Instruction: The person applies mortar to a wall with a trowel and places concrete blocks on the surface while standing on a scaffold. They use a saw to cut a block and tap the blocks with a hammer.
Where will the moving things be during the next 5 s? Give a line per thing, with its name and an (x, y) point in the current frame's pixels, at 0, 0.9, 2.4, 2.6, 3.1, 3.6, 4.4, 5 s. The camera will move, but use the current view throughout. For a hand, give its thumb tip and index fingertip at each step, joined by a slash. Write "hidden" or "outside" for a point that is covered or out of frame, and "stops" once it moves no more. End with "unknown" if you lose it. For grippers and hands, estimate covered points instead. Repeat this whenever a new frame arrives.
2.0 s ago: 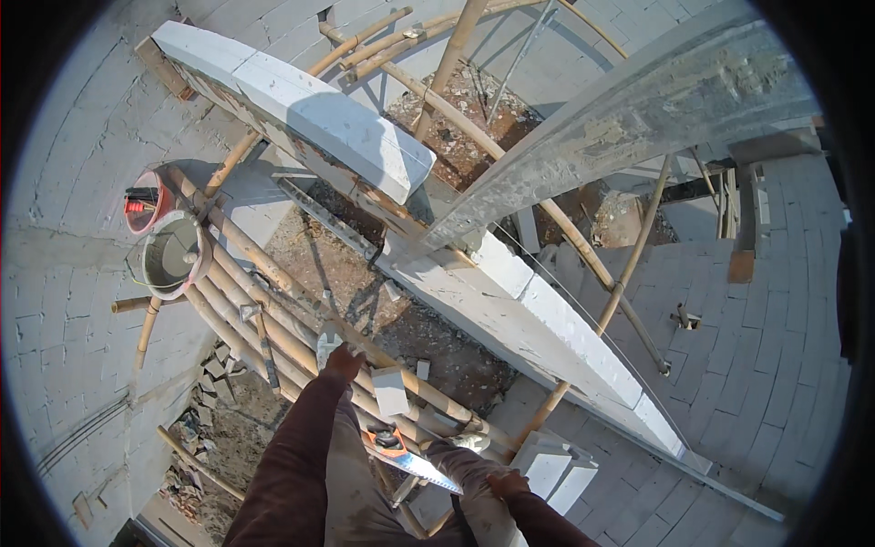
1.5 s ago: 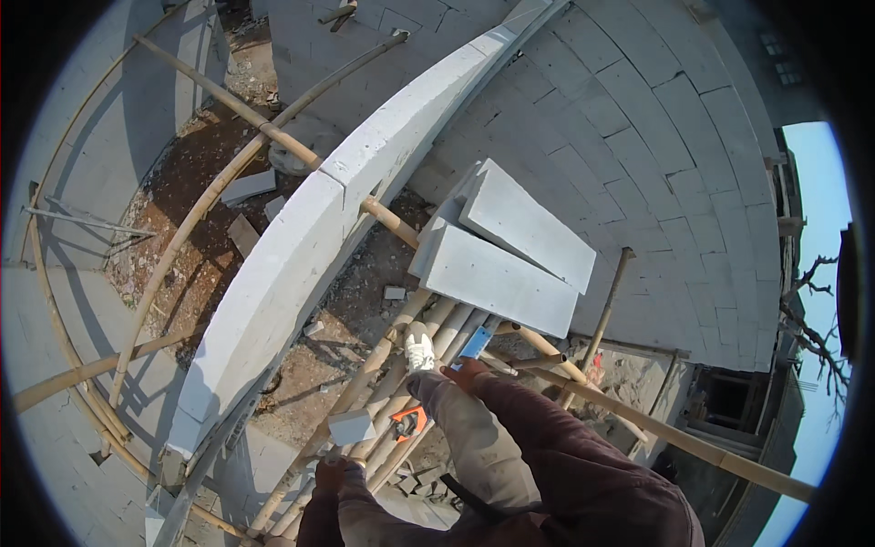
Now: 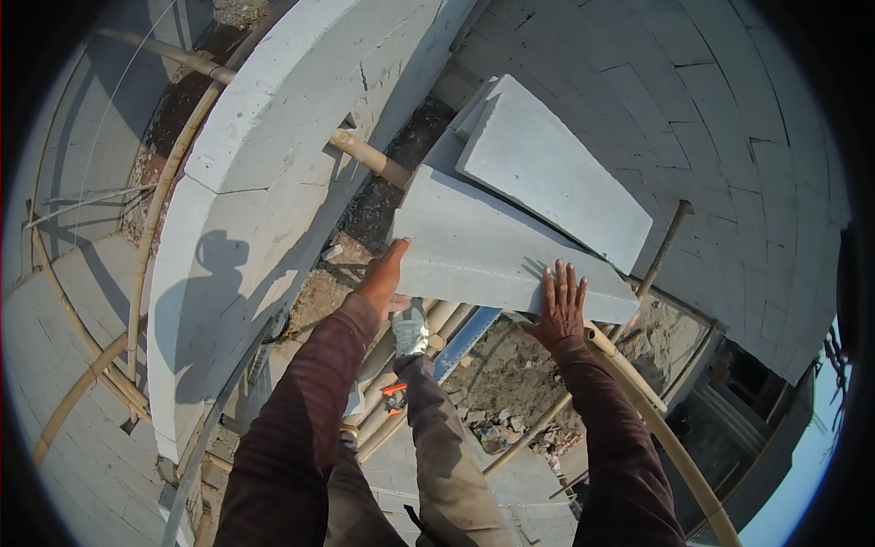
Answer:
large pitted light-grey concrete block: (499, 257) (415, 407) (130, 404) (137, 402) (144, 403) (147, 406) (142, 405) (132, 400)
left hand: (405, 239)/(400, 255) (281, 433)/(328, 437) (443, 513)/(453, 508) (443, 510)/(454, 504) (443, 513)/(454, 507) (442, 513)/(452, 507) (284, 494)/(289, 482) (173, 453)/(167, 425)
right hand: (524, 320)/(554, 266) (488, 418)/(460, 384) (124, 464)/(86, 445) (133, 463)/(93, 441) (139, 461)/(99, 442) (141, 462)/(103, 444) (139, 463)/(100, 444) (138, 467)/(104, 452)

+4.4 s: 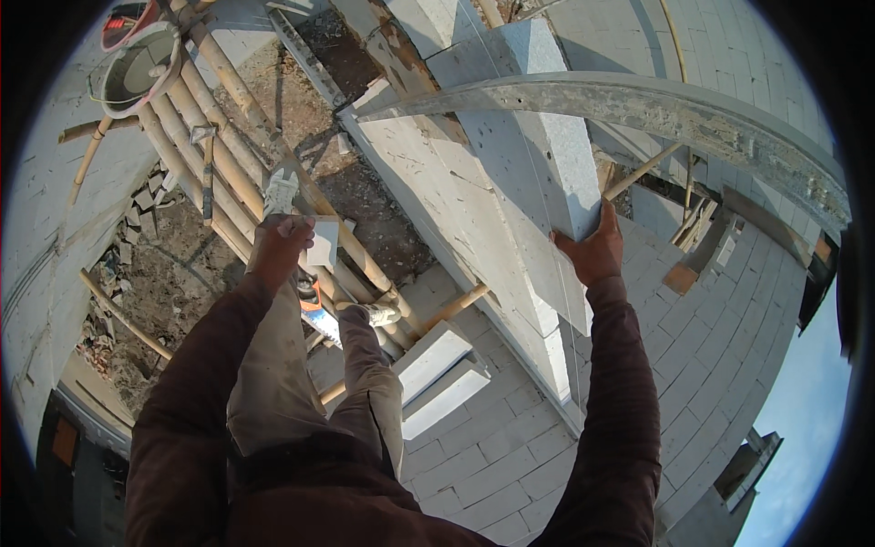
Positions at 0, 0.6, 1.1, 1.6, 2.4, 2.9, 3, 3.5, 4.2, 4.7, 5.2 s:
large pitted light-grey concrete block: (530, 164) (541, 168) (540, 174) (539, 173) (602, 186) (727, 320) (723, 361) (623, 426) (253, 256) (229, 154) (253, 145)
left hand: (313, 220)/(319, 225) (479, 146)/(490, 152) (475, 134)/(494, 139) (471, 129)/(498, 142) (495, 146)/(498, 161) (688, 254)/(680, 234) (713, 291)/(700, 262) (596, 509)/(641, 386) (213, 340)/(152, 177) (231, 124)/(203, 102) (273, 133)/(247, 116)
right hand: (559, 239)/(604, 203) (560, 235)/(602, 201) (562, 237)/(602, 202) (563, 236)/(605, 199) (609, 261)/(657, 237) (699, 415)/(742, 389) (677, 454)/(726, 429) (516, 433)/(552, 404) (257, 323)/(264, 300) (234, 216)/(240, 205) (251, 178)/(252, 179)

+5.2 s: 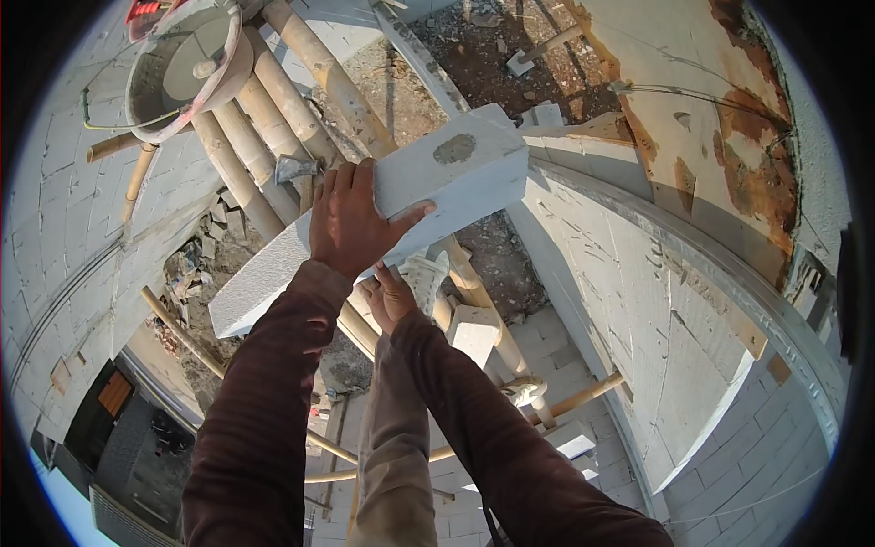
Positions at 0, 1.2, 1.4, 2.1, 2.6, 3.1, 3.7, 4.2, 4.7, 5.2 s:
large pitted light-grey concrete block: (383, 212) (337, 250) (395, 223) (381, 210) (382, 214) (383, 216) (384, 215) stops
hand saw with orange handle: hidden (437, 398) (439, 395) (450, 460) (486, 486) (586, 429) (540, 333) (527, 324) (537, 329) (538, 329)
left hand: (428, 211)/(374, 166) (390, 172)/(348, 127) (421, 184)/(360, 142) (437, 187)/(379, 147) (439, 182)/(382, 148) (440, 183)/(384, 150) (438, 183)/(382, 145) (433, 183)/(382, 149) stops
right hand: (376, 257)/(375, 253) (469, 395)/(460, 403) (434, 373)/(415, 383) (456, 448)/(451, 452) (532, 509)/(528, 514) (617, 542)/(616, 529) (567, 422)/(578, 399) (554, 415)/(564, 390) (561, 419)/(567, 394) (560, 418)/(571, 395)

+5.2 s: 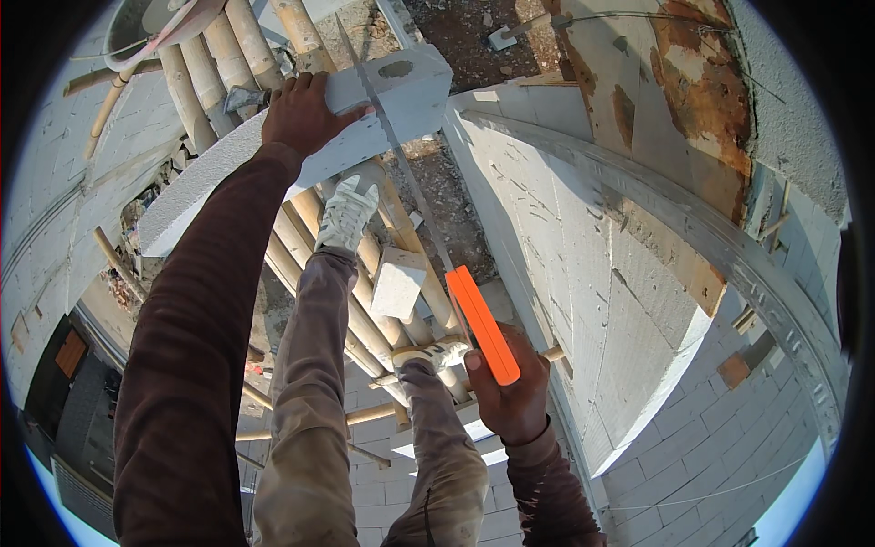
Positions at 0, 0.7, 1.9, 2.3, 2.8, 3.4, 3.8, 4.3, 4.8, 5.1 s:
large pitted light-grey concrete block: (312, 134) (307, 139) (310, 141) (308, 144) (316, 142) (344, 126) (319, 136) (310, 143) (310, 145) (305, 139)
hand saw with orange handle: (436, 239) (437, 260) (429, 235) (429, 251) (437, 277) (528, 309) (473, 315) (448, 274) (427, 234) (440, 244)
left hand: (362, 113)/(320, 73) (350, 129)/(320, 87) (357, 131)/(327, 84) (352, 137)/(324, 87) (340, 134)/(320, 90) (331, 116)/(322, 76) (350, 124)/(321, 77) (354, 134)/(322, 84) (355, 136)/(325, 85) (349, 130)/(317, 79)
right hand: (465, 356)/(481, 331) (471, 382)/(484, 355) (462, 352)/(474, 349) (453, 345)/(465, 340) (456, 411)/(480, 379) (494, 436)/(507, 352) (499, 438)/(520, 374) (497, 405)/(508, 352) (462, 357)/(480, 302) (471, 413)/(503, 343)

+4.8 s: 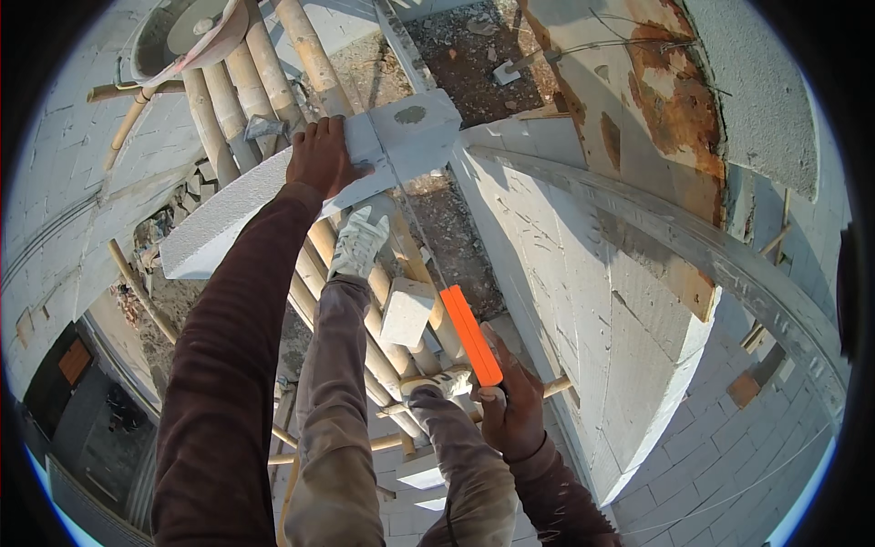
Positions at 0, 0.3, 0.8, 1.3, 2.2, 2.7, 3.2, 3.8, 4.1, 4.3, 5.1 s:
large pitted light-grey concrete block: (325, 178) (321, 173) (318, 168) (226, 160) (333, 144) (372, 153) (365, 183) (324, 199) (314, 205) (310, 207) (350, 254)
hand saw with orange handle: (432, 260) (443, 267) (504, 343) (517, 394) (520, 428) (480, 434) (446, 422) (452, 403) stops
small white block offcut: (407, 312) (407, 312) (407, 312) (407, 312) (407, 312) (407, 312) (407, 312) (407, 312) (413, 302) (476, 383) hidden
left hand: (367, 171)/(340, 123) (362, 165)/(333, 117) (341, 177)/(319, 128) (224, 195)/(171, 186) (340, 138)/(268, 141) (375, 170)/(334, 139) (324, 138)/(358, 116) (259, 147)/(295, 105) (237, 140)/(268, 95) (230, 145)/(262, 100) (345, 255)/(310, 219)
right hand: (465, 372)/(482, 321) (473, 421)/(502, 358) (519, 503)/(529, 479) outside/(546, 514) outside/(532, 537) (483, 507)/(482, 500) (398, 443)/(405, 447) (403, 348)/(446, 345) (383, 321)/(440, 315) (440, 387)/(489, 395) (488, 376)/(511, 358)

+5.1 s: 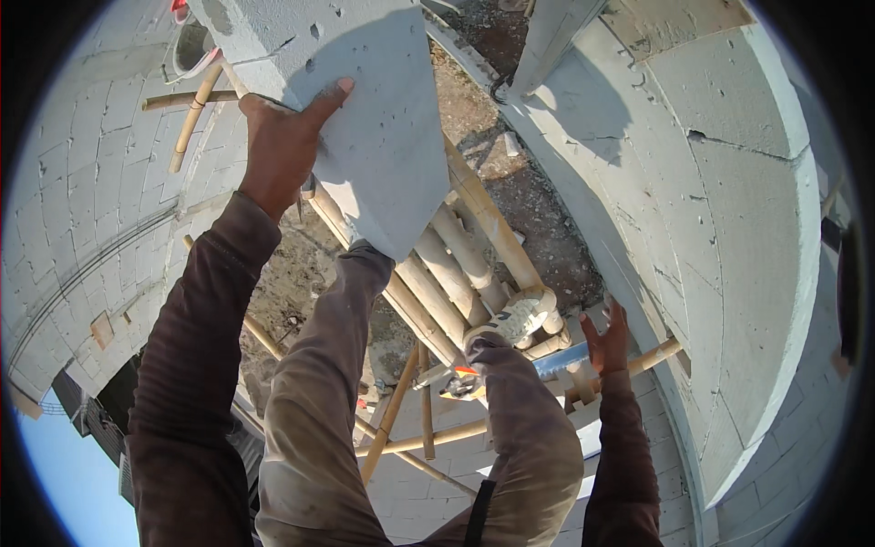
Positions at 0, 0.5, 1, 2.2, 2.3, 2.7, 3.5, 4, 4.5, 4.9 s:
large pitted light-grey concrete block: (355, 109) (447, 123) (419, 114) (432, 113) (417, 121) (417, 118) (413, 134) (400, 134) (421, 128) (422, 123)
hand saw with orange handle: (544, 365) (544, 365) (544, 365) (544, 365) (544, 365) (544, 365) (544, 365) (536, 372) (573, 427) (620, 501)
wooden-handled hammer: hidden (310, 119) (310, 119) (289, 81) (276, 87) (277, 95) stops
left hand: (341, 96)/(315, 87) (390, 107)/(393, 103) (376, 101)/(394, 110) (306, 98)/(288, 103) (307, 98)/(287, 104) (380, 112)/(373, 109) (350, 100)/(351, 109) (348, 98)/(345, 113) (378, 118)/(372, 126) (396, 142)/(370, 136)
right hand: (578, 316)/(606, 295) (522, 169)/(525, 166) (472, 115)/(490, 124) (469, 121)/(495, 123) (468, 123)/(494, 125) (473, 128)/(488, 136) (602, 242)/(605, 260) (471, 362)/(467, 376) (541, 314)/(552, 320) (597, 509)/(626, 501)

